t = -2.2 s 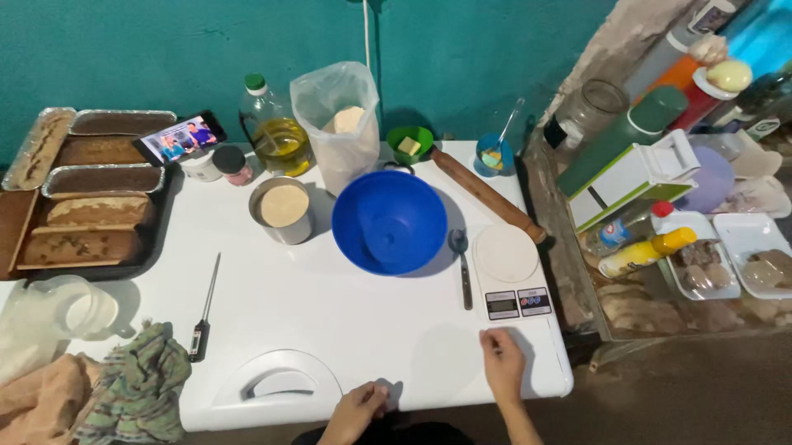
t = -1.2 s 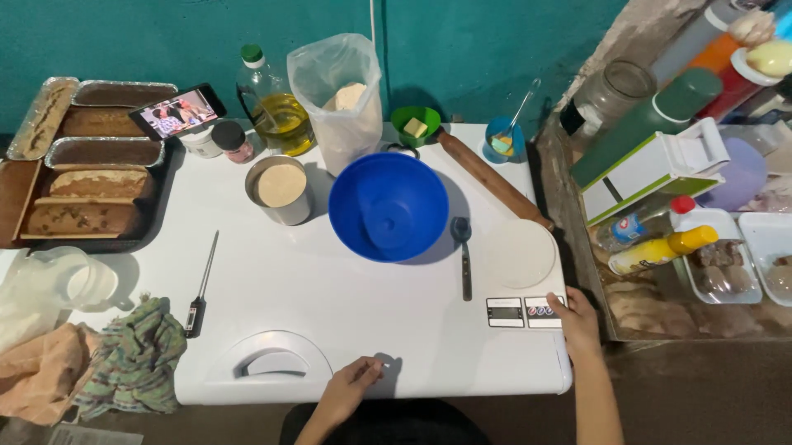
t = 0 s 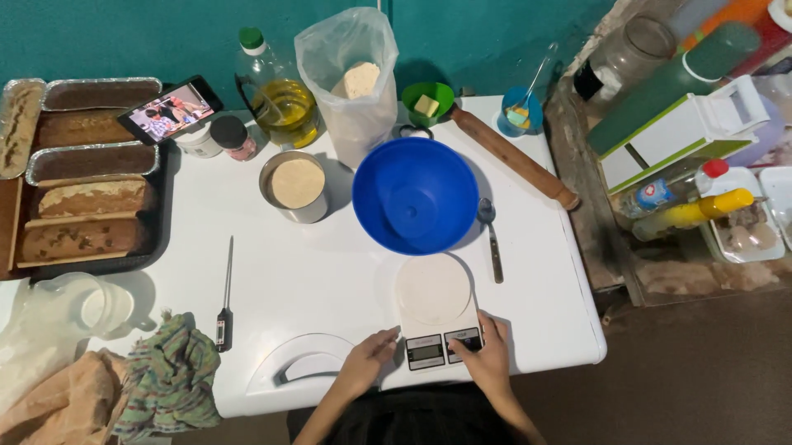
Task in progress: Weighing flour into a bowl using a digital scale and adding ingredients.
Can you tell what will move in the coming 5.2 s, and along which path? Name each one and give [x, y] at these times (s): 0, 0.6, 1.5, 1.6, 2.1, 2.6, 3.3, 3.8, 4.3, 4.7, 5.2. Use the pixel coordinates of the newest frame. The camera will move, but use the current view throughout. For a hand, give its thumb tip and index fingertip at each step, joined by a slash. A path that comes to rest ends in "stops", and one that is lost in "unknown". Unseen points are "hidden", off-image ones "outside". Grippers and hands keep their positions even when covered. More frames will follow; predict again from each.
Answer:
white digital kitchen scale: [438, 311] [436, 312] [438, 308] [438, 307] [447, 277] [443, 298] stops
blue plastic mixing bowl: [416, 198] [416, 198] [487, 156] [505, 154] [484, 188] [454, 228] stops
left hand: [392, 345]/[396, 332] [389, 336]/[389, 319] [434, 379]/[393, 312] [433, 375]/[393, 309] [442, 330]/[403, 270] [440, 336]/[387, 283] [379, 336]/[319, 301] [361, 280]/[324, 246] [327, 84]/[305, 78] [305, 59]/[319, 39] [327, 58]/[328, 28]
right hand: [452, 340]/[477, 312] [481, 310]/[486, 295] [517, 213]/[505, 211] [535, 213]/[520, 210] [527, 236]/[517, 230] [502, 262]/[493, 257] [484, 315]/[476, 289] [479, 346]/[483, 293] [394, 57]/[407, 70] [334, 116]/[356, 48] [367, 90]/[381, 95]

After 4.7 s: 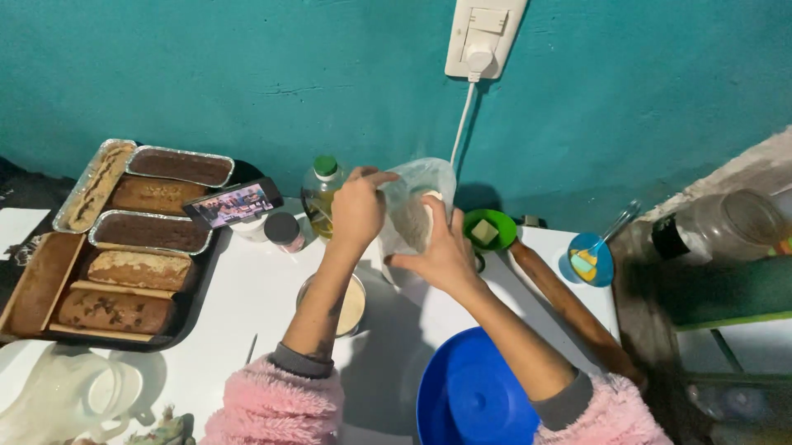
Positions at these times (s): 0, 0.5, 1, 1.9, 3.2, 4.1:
clear plastic bag of flour: [415, 220] [412, 226] [449, 246] outside outside outside
left hand: [374, 192]/[392, 175] [396, 197]/[404, 166] [394, 287]/[383, 158] outside outside outside
right hand: [390, 259]/[428, 192] [430, 230]/[443, 238] [530, 251]/[538, 257] outside [576, 401]/[576, 407] [584, 408]/[594, 411]

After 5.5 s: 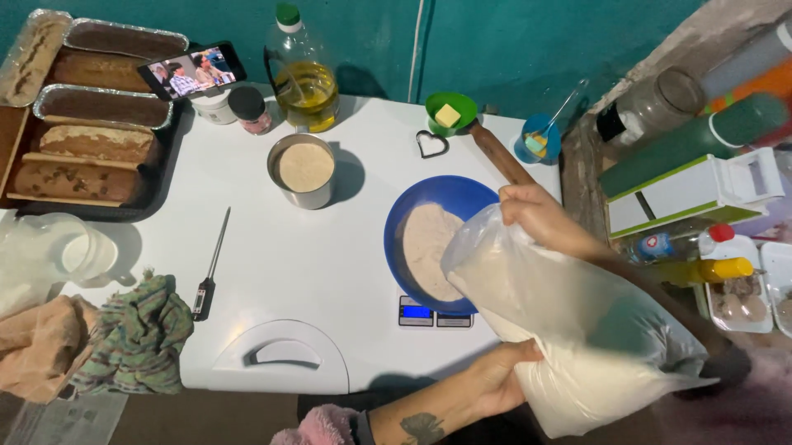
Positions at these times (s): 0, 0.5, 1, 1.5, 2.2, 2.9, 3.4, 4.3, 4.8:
clear plastic bag of flour: [569, 319] [567, 303] [590, 322] [589, 326] [599, 330] [605, 334] [596, 332] [611, 340] [607, 336]
left hand: [544, 352]/[569, 335] [533, 319]/[570, 313] [571, 346]/[603, 339] [569, 357]/[599, 338] [583, 377]/[604, 343] [591, 382]/[606, 341] [584, 368]/[603, 361] [606, 402]/[613, 352] [589, 374]/[610, 352]
right hand: [504, 219]/[510, 220] [500, 202]/[507, 207] [521, 214]/[527, 220] [505, 216]/[516, 221] [517, 210]/[532, 217] [530, 213]/[544, 219] [514, 215]/[530, 218] [560, 218]/[582, 220] [525, 216]/[540, 218]

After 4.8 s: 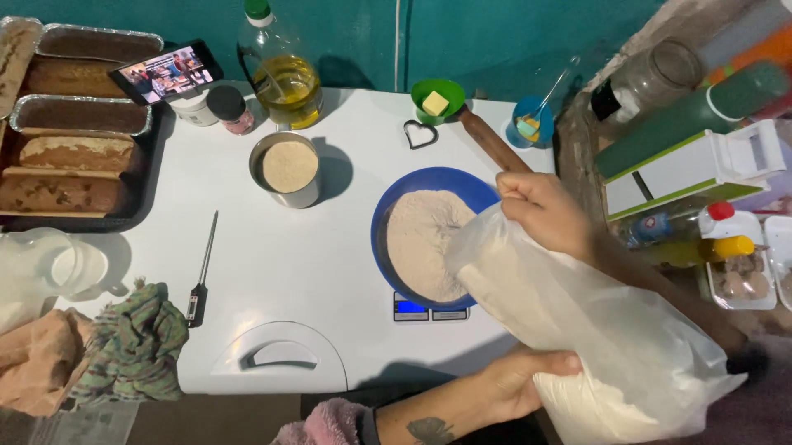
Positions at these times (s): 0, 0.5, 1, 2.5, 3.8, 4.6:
left hand: [574, 366]/[597, 341] [581, 379]/[605, 340] [590, 373]/[607, 341] [587, 374]/[601, 346] [596, 393]/[611, 338] [612, 422]/[611, 353]
right hand: [506, 207]/[520, 207] [511, 206]/[528, 208] [513, 202]/[530, 206] [506, 206]/[527, 207] [509, 202]/[528, 206] [574, 230]/[596, 230]

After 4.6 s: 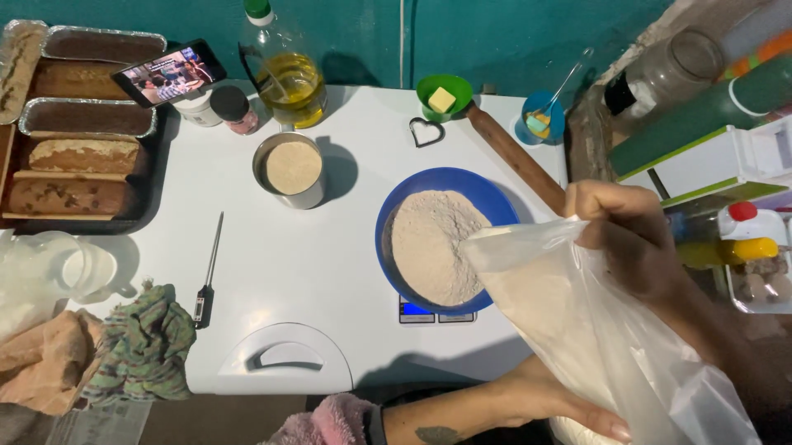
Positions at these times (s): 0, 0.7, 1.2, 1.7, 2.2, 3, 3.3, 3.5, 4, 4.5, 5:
clear plastic bag of flour: [596, 336] [600, 346] [597, 347] [598, 339] [596, 341] [596, 338] [598, 333] [594, 336] [532, 351] [492, 346] [484, 358]
left hand: [624, 441]/[624, 365] [625, 438]/[627, 373] outside/[624, 380] outside/[622, 369] [628, 441]/[627, 372] [621, 444]/[625, 365] [606, 429]/[605, 354] [599, 426]/[596, 339] [518, 373]/[529, 330] [484, 361]/[485, 331] [446, 343]/[457, 320]
right hand: [585, 239]/[608, 239] [548, 227]/[568, 228] [564, 237]/[592, 237] [602, 241]/[631, 246] [555, 230]/[579, 229] [601, 238]/[619, 242] [637, 248]/[657, 247] [645, 277]/[668, 265] [582, 332]/[590, 328] [541, 358]/[550, 350] [538, 393]/[551, 386]

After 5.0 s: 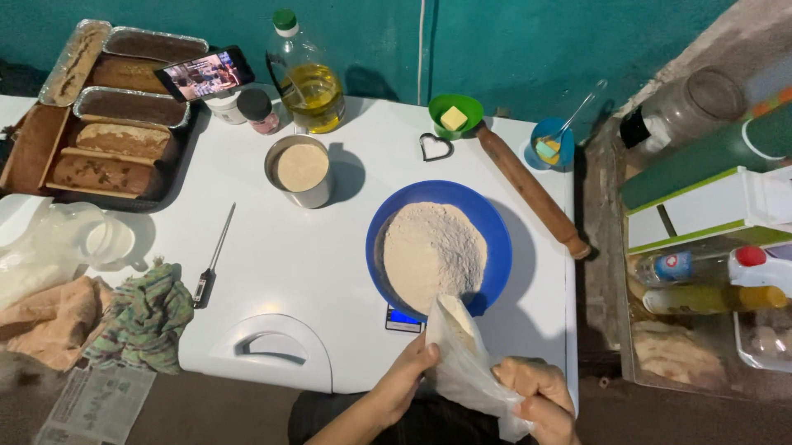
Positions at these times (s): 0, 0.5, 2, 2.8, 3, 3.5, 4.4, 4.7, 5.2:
white digital kitchen scale: [407, 321] [407, 321] [407, 321] [407, 321] [407, 321] [407, 321] [407, 321] [407, 321] [419, 269]
blue plastic mixing bowl: [439, 251] [439, 251] [439, 251] [439, 251] [439, 251] [439, 251] [409, 270] [370, 265] [274, 280]
clear plastic bag of flour: [471, 366] [463, 383] [407, 39] [362, 76] [368, 83] [366, 79] stops
left hand: [434, 345]/[451, 327] [400, 331]/[442, 319] [358, 56]/[361, 67] [356, 78]/[344, 84] [327, 72]/[338, 77] [322, 91]/[323, 79] [348, 291]/[355, 258] [312, 309]/[320, 283] [232, 343]/[233, 312]
right hand: [521, 407]/[536, 403] [518, 444]/[540, 439] outside [373, 54]/[385, 82] [402, 69]/[395, 71] [424, 60]/[418, 64] [484, 246]/[475, 236] [478, 270]/[474, 258] [435, 318]/[469, 285]

